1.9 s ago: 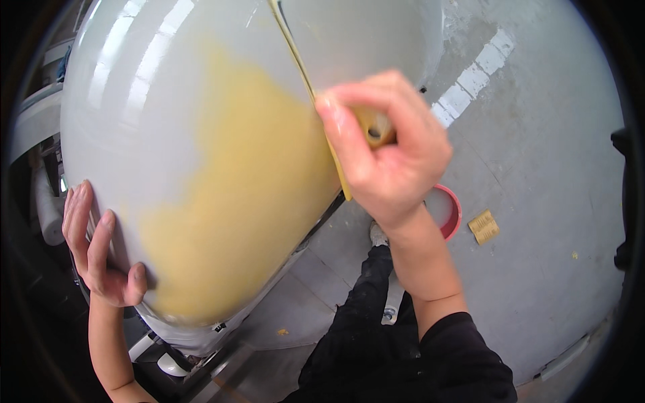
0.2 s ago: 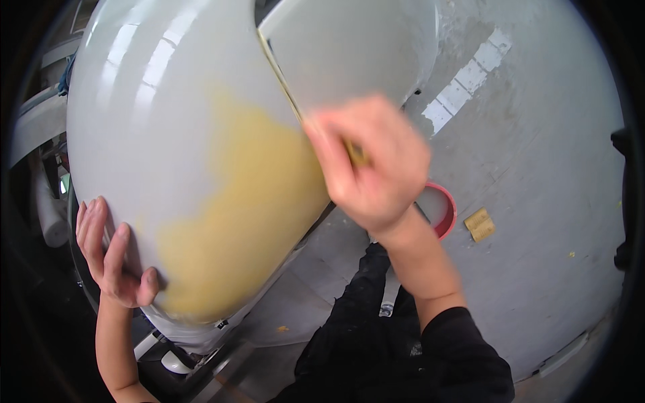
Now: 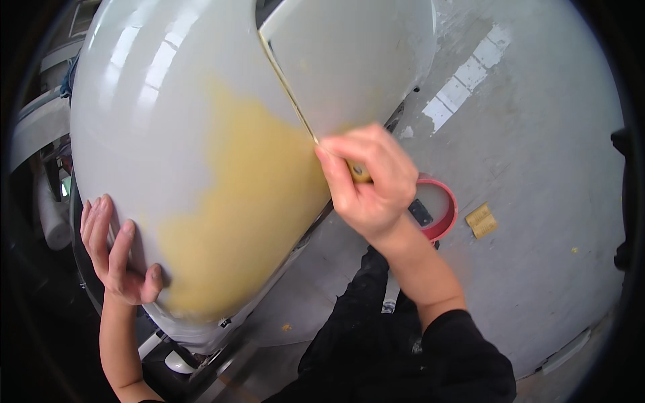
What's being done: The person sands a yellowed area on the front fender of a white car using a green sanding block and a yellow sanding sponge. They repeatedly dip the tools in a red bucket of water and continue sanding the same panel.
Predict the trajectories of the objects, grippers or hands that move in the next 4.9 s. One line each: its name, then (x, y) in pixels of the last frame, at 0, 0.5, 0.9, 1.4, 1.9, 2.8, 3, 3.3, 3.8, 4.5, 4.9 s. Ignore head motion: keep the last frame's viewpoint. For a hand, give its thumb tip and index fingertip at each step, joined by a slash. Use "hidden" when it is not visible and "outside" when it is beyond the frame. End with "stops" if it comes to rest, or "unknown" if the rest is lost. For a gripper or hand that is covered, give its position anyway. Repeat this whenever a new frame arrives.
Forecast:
yellow sandpaper disc: (358, 171) (336, 74) (343, 96) (358, 189) (397, 201) (409, 205) (354, 195) (360, 190) (357, 178) (339, 147) (326, 95)
right hand: (317, 114)/(319, 117) (305, 80)/(308, 82) (306, 88)/(313, 94) (322, 143)/(327, 141) (351, 200)/(353, 197) (417, 194)/(415, 193) (362, 176)/(360, 171) (336, 168)/(345, 168) (337, 165)/(344, 167) (314, 100)/(315, 103) (303, 69)/(306, 75)

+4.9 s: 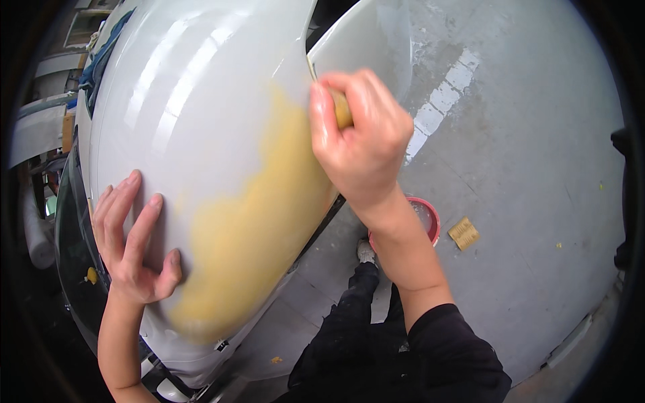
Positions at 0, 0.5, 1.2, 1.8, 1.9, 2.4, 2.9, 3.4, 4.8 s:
yellow sandpaper disc: (341, 109) (348, 123) (346, 145) (338, 138) (326, 121) (383, 198) (402, 228) (333, 363) (335, 393)
left hand: (167, 249)/(153, 197) (168, 249)/(157, 198) (164, 253)/(145, 203) (162, 255)/(142, 205) (161, 255)/(140, 204) (158, 246)/(137, 191) (279, 270)/(248, 256) (339, 361)/(335, 354) (323, 397)/(332, 390)
right hand: (324, 90)/(328, 94) (320, 81)/(325, 83) (318, 100)/(324, 102) (314, 96)/(318, 94) (307, 90)/(312, 88) (338, 219)/(340, 216) (381, 214)/(391, 217) (323, 368)/(323, 367) (311, 390)/(321, 391)

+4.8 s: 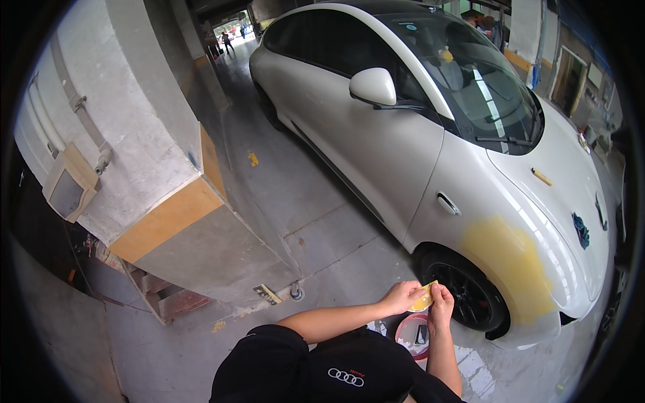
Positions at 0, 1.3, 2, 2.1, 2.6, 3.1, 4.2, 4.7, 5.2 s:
yellow sandpaper disc: (423, 299) (431, 288) (398, 271) (396, 270) (389, 264) (404, 290) (421, 318) (379, 302) (361, 322)
left hand: (425, 291)/(420, 295) (429, 283)/(426, 276) (401, 256)/(410, 254) (398, 255)/(409, 254) (391, 245)/(403, 247) (414, 262)/(421, 265) (425, 305)/(425, 303) (378, 288)/(379, 287) (359, 311)/(360, 312)
right hand: (435, 284)/(432, 291) (434, 279)/(434, 289) (398, 277)/(395, 283) (396, 278)/(392, 284) (396, 277)/(389, 287) (405, 296)/(399, 306) (426, 328)/(421, 337) (410, 329)/(407, 330) (395, 338)/(394, 337)

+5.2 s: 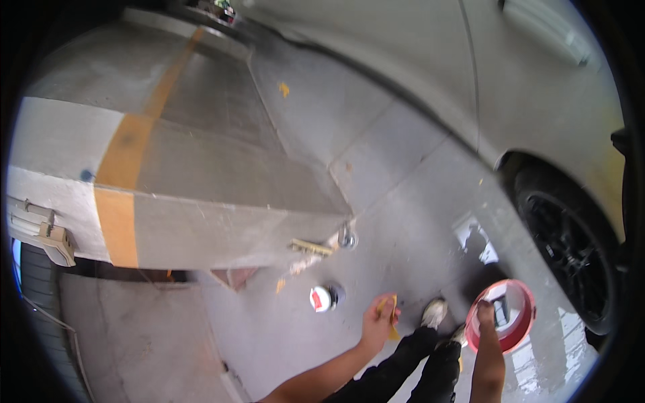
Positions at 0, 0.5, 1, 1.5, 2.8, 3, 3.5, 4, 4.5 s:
yellow sandpaper disc: (393, 318) (366, 331) (446, 381) hidden hidden hidden hidden hidden hidden
left hand: (391, 299)/(396, 296) (367, 317)/(370, 315) (459, 357)/(465, 345) outside unknown
right hand: (477, 302)/(477, 299) (499, 305)/(498, 301) unknown

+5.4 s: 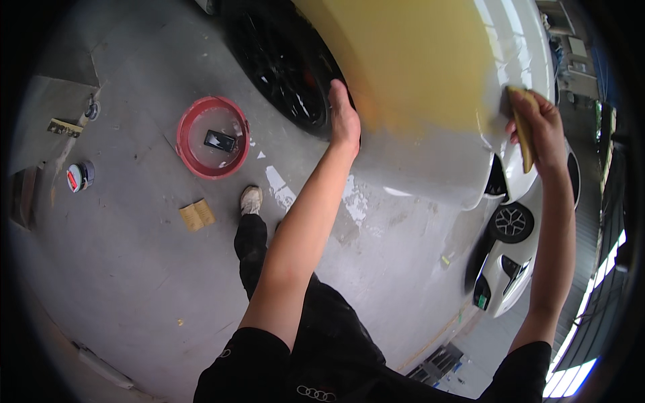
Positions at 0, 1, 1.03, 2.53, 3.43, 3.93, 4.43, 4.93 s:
yellow sandpaper disc: (523, 125) (525, 123) (526, 124) (229, 158) (226, 145) (212, 152) (192, 196) (280, 153)
green and black sanding block: (220, 141) (220, 141) (220, 141) (220, 141) (216, 136) (221, 166) (199, 209) (277, 161)
left hand: (327, 79)/(346, 73) (317, 117)/(298, 112) (316, 125)/(295, 120) (219, 171)/(215, 166) (200, 144)/(216, 136) (198, 153)/(208, 145) (180, 196)/(191, 186) (279, 155)/(267, 138)
right hand: (514, 92)/(508, 100) (512, 95)/(508, 97) (513, 96)/(509, 97) (228, 148)/(230, 144) (228, 137)/(235, 139) (219, 140)/(220, 142) (232, 114)/(228, 126) (390, 168)/(385, 144)

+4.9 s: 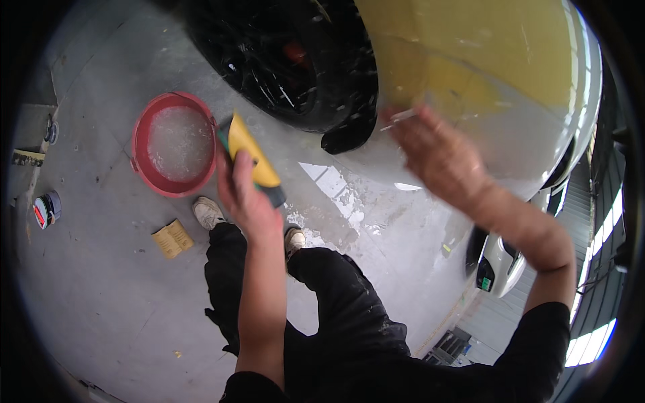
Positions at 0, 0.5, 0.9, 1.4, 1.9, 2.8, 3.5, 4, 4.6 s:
yellow sandpaper disc: (252, 153) (376, 77) (311, 63) (332, 64) (338, 95) (326, 66) (350, 103) (311, 54) (345, 71)
green and black sanding block: (250, 166) (348, 68) (292, 55) (311, 58) (320, 90) (307, 64) (330, 96) (292, 47) (324, 66)
left hand: (250, 157)/(232, 134) (377, 97)/(364, 67) (317, 72)/(296, 48) (328, 80)/(312, 55) (331, 98)/(317, 78) (327, 84)/(301, 58) (348, 109)/(333, 85) (313, 75)/(289, 48) (339, 74)/(323, 44)
right hand: (408, 159)/(397, 127) (500, 188)/(544, 179) (483, 162)/(505, 154) (479, 156)/(499, 146) (471, 162)/(493, 152) (476, 169)/(488, 160) (481, 171)/(490, 163) stops

